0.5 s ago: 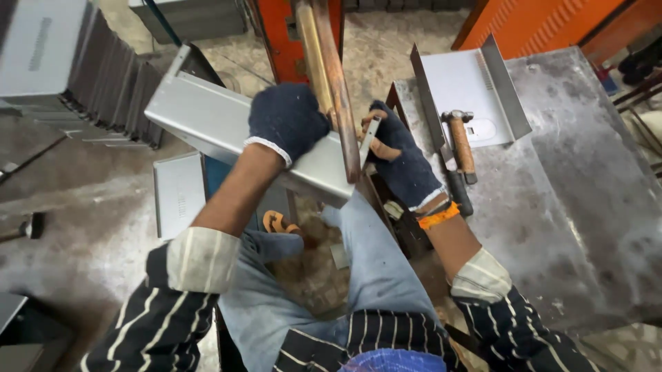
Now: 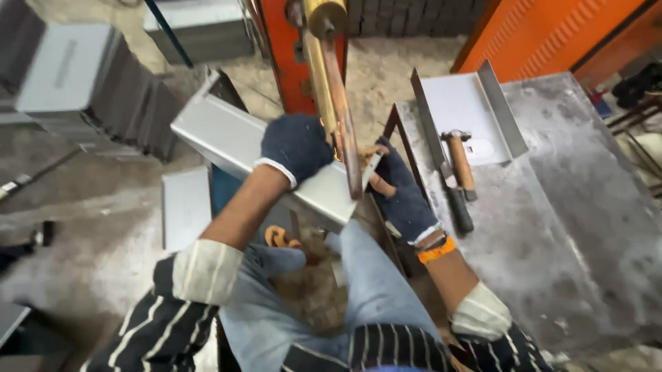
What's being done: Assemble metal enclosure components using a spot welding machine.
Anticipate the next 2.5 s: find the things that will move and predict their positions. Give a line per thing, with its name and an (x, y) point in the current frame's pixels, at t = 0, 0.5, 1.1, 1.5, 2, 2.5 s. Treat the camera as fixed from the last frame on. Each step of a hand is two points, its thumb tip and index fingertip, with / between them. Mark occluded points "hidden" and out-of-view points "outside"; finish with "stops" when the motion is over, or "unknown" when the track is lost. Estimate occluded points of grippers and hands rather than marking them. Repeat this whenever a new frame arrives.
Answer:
grey sheet-metal enclosure: (269, 160) (275, 226) (335, 264) (351, 266) (446, 289) (634, 158)
left hand: (330, 144)/(315, 144) (335, 207)/(322, 210) (386, 219)/(372, 240) (401, 222)/(385, 246) (535, 257)/(498, 282) (521, 248)/(528, 223)
right hand: (372, 173)/(377, 142) (384, 239)/(391, 179) (475, 244)/(434, 199) (479, 265)/(456, 195) (565, 208)/(547, 249) (588, 161)/(608, 145)

